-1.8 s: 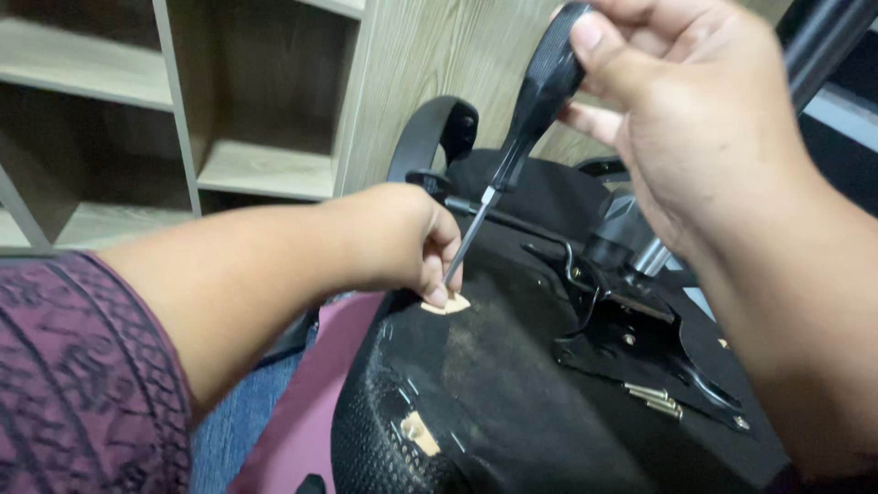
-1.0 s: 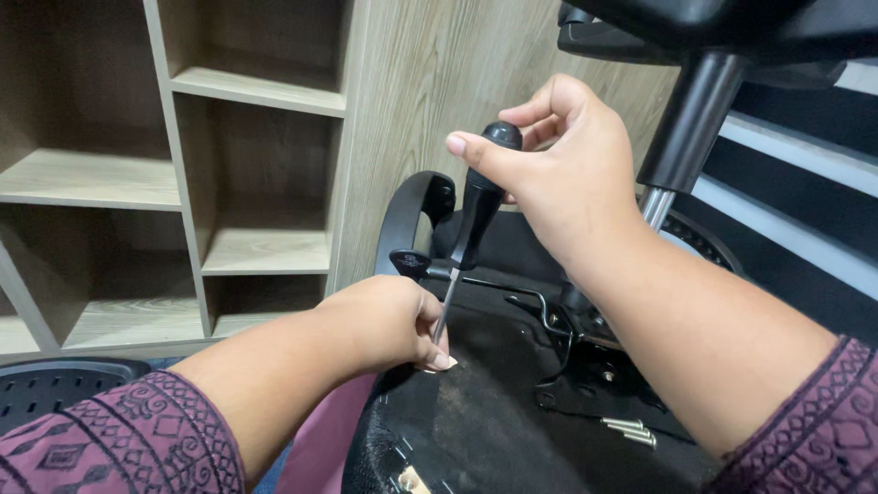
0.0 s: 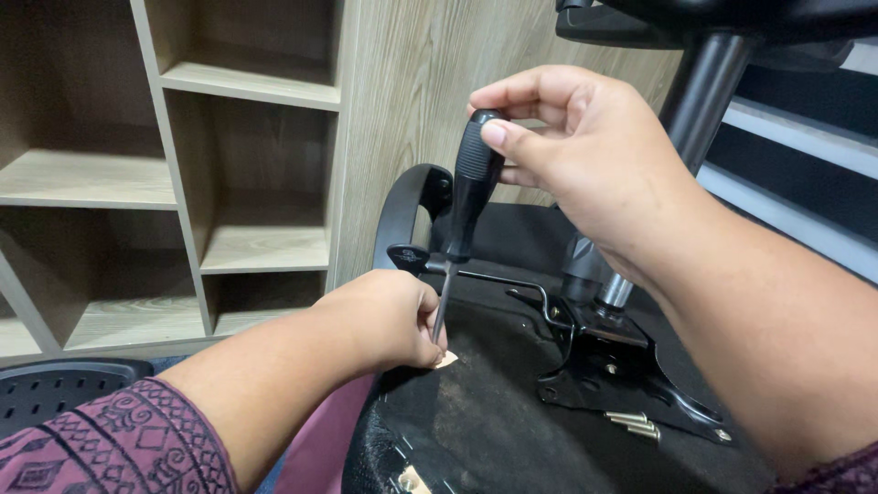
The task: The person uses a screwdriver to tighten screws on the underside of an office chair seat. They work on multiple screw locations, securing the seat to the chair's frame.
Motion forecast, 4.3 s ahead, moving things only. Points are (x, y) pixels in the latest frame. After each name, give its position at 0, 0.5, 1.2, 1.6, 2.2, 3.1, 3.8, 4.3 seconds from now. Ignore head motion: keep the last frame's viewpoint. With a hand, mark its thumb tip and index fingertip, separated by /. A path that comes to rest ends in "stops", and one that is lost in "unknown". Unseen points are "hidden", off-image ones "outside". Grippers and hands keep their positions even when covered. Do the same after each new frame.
black-handled screwdriver: (464, 224) (473, 227) (475, 223) (473, 222) (470, 224) (475, 225) (474, 224) (444, 230)
right hand: (487, 128)/(472, 107) (463, 137)/(494, 115) (500, 151)/(483, 105) (485, 158)/(489, 106) (483, 160)/(483, 109) (493, 157)/(490, 105) (487, 162)/(486, 107) (424, 167)/(439, 109)

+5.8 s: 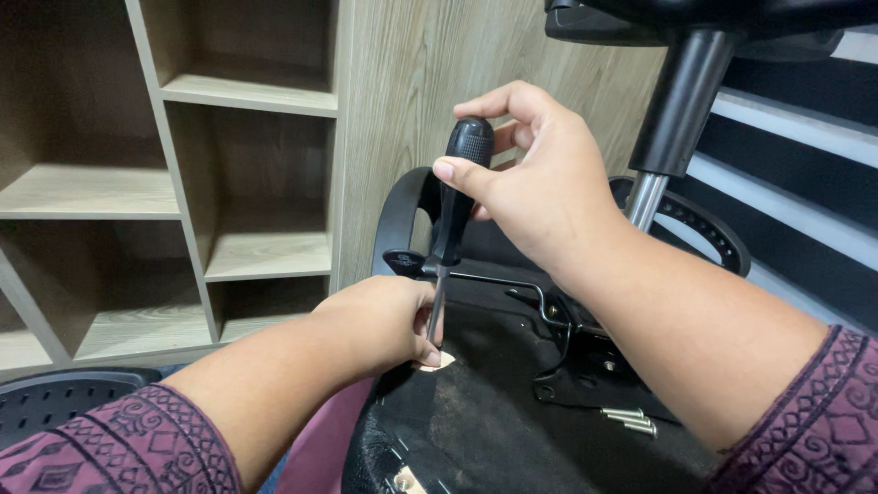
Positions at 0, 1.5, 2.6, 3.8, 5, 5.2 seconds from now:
black-handled screwdriver: (450, 231) (755, 366) (764, 334) (836, 351) outside outside
silver screw: (429, 349) hidden (444, 386) stops
left hand: (433, 366)/(428, 340) (545, 436)/(510, 367) (660, 447)/(661, 387) (792, 442)/(791, 424) outside/(860, 452) (850, 457)/(829, 444)
right hand: (442, 168)/(457, 114) (761, 367)/(746, 356) (800, 418)/(786, 401) outside/(851, 331) unknown

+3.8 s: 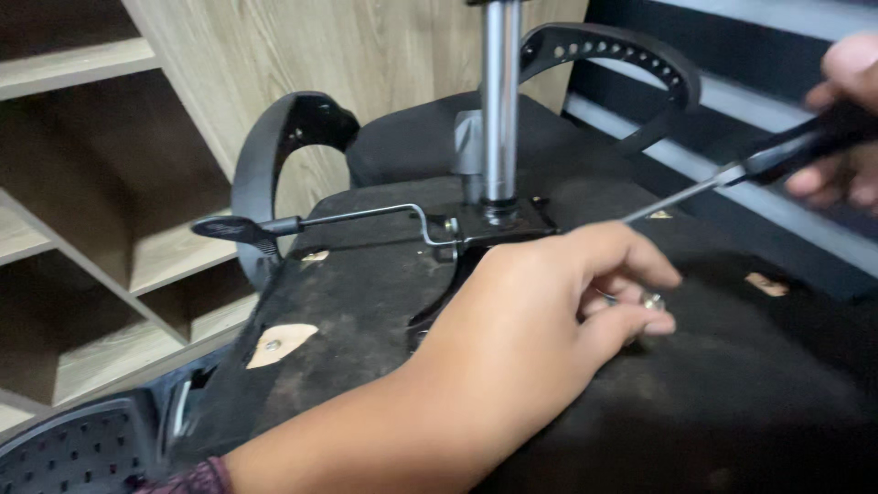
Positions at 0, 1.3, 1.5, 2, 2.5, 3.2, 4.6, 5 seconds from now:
black-handled screwdriver: (768, 162) outside outside outside outside outside outside (874, 126)
silver screw: (653, 302) hidden hidden (753, 281) (754, 287) (734, 282) hidden hidden
left hand: (659, 321)/(665, 294) (823, 288)/(804, 280) (793, 290)/(771, 279) (753, 294)/(734, 269) (758, 293)/(752, 274) (745, 289)/(719, 281) (709, 300)/(706, 286) (703, 295)/(703, 290)

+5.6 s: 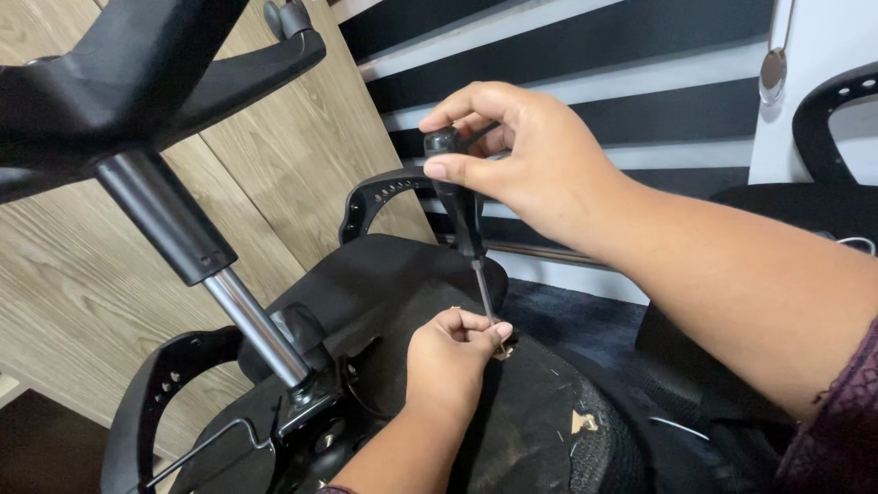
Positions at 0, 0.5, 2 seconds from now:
black-handled screwdriver: (466, 231) (445, 229) (460, 233)
right hand: (441, 171)/(431, 133) (399, 173)/(386, 141) (415, 160)/(415, 133)

